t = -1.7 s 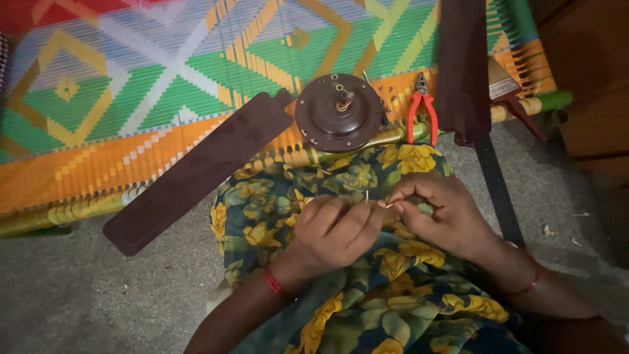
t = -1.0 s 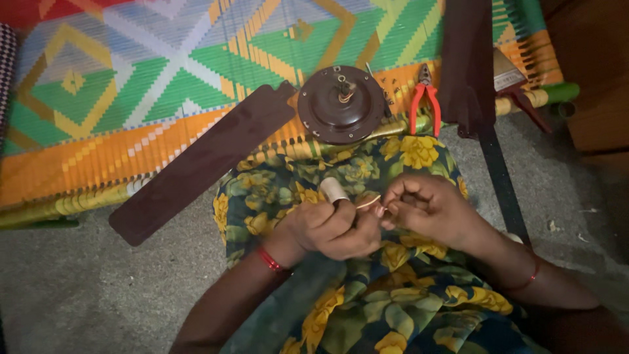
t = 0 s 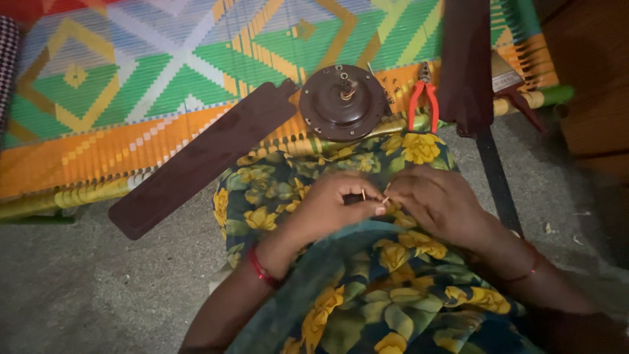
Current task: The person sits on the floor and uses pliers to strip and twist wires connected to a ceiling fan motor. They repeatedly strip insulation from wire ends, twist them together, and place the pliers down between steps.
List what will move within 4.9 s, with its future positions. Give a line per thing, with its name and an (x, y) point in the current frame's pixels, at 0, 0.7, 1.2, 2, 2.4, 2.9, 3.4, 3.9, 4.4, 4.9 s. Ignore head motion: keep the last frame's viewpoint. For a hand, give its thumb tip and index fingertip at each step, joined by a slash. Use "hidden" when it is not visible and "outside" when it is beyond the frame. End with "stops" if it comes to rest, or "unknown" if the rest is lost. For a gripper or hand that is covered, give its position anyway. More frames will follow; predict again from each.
white cylindrical capacitor with yellow wires: (365, 198) (380, 192) (378, 194) (376, 197) (374, 196) (351, 205) (350, 194) (345, 198) stops
left hand: (385, 208)/(384, 204) (373, 196)/(369, 202) (363, 203)/(365, 200) (366, 202)/(363, 204) (369, 202)/(365, 203) (372, 208)/(367, 213) (369, 193)/(373, 203) (365, 184)/(370, 193) stops
right hand: (392, 202)/(392, 191) (387, 192)/(385, 185) (383, 191)/(382, 183) (373, 204)/(372, 184) (372, 196)/(376, 182) (460, 133)/(458, 135) (390, 190)/(385, 174) (419, 159)/(413, 160) (390, 179)/(394, 166) (388, 182)/(390, 178)

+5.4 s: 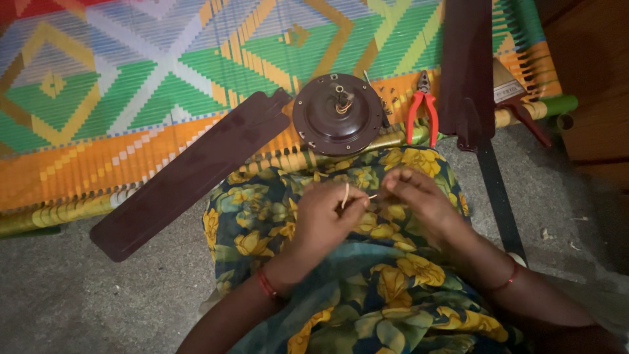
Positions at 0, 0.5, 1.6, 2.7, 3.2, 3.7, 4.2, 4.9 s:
white cylindrical capacitor with yellow wires: (345, 201) (336, 231) (336, 223) (337, 228) (349, 199) (346, 193) (337, 186) (340, 206)
left hand: (367, 199)/(365, 199) (360, 195)/(360, 202) (357, 190)/(357, 195) (358, 191)/(360, 199) (368, 201)/(364, 195) (359, 198)/(359, 176) (350, 186)/(345, 180) (348, 178)/(354, 182)
right hand: (388, 183)/(385, 189) (377, 194)/(379, 186) (378, 193)/(374, 180) (380, 193)/(371, 187) (383, 185)/(380, 186) (387, 176)/(384, 182) (414, 146)/(413, 151) (382, 172)/(382, 168)

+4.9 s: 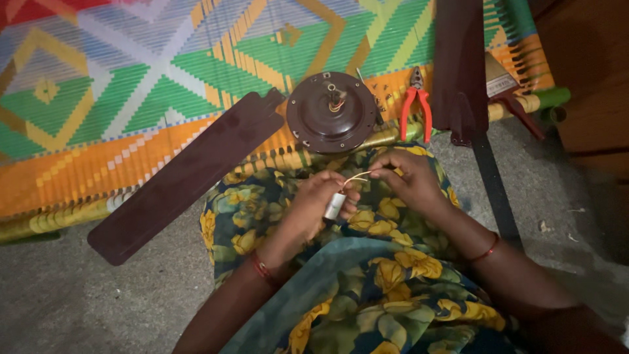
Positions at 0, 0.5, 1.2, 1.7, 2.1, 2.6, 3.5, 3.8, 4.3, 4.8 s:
white cylindrical capacitor with yellow wires: (335, 206) (347, 183) (351, 188) (360, 185) (348, 181) (332, 213) (346, 180) (330, 210) (349, 174) (308, 149)
left hand: (342, 177)/(348, 181) (348, 180)/(350, 182) (348, 182)/(350, 186) (357, 191)/(356, 187) (343, 176)/(347, 178) (346, 182)/(350, 188) (344, 177)/(345, 179) (345, 181)/(349, 185) (352, 175)/(349, 167) (310, 123)/(313, 126)
right hand: (376, 171)/(376, 167) (398, 148)/(395, 153) (377, 177)/(379, 170) (390, 180)/(386, 184) (389, 170)/(388, 165) (372, 183)/(374, 174) (385, 172)/(384, 164) (372, 182)/(371, 175) (379, 171)/(381, 173) (378, 84)/(374, 71)

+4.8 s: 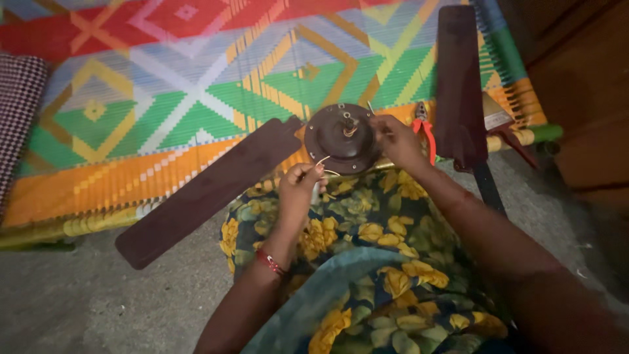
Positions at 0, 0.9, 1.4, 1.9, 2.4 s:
white cylindrical capacitor with yellow wires: (316, 191) (309, 181) (308, 179) (302, 175) (319, 154)
left hand: (318, 167)/(320, 170) (307, 154)/(308, 158) (306, 153)/(308, 156) (300, 152)/(300, 152) (322, 130)/(326, 121)
right hand: (379, 133)/(375, 122) (366, 134)/(364, 131) (371, 153)/(368, 142) (422, 311)/(408, 299) (410, 199)/(405, 187)

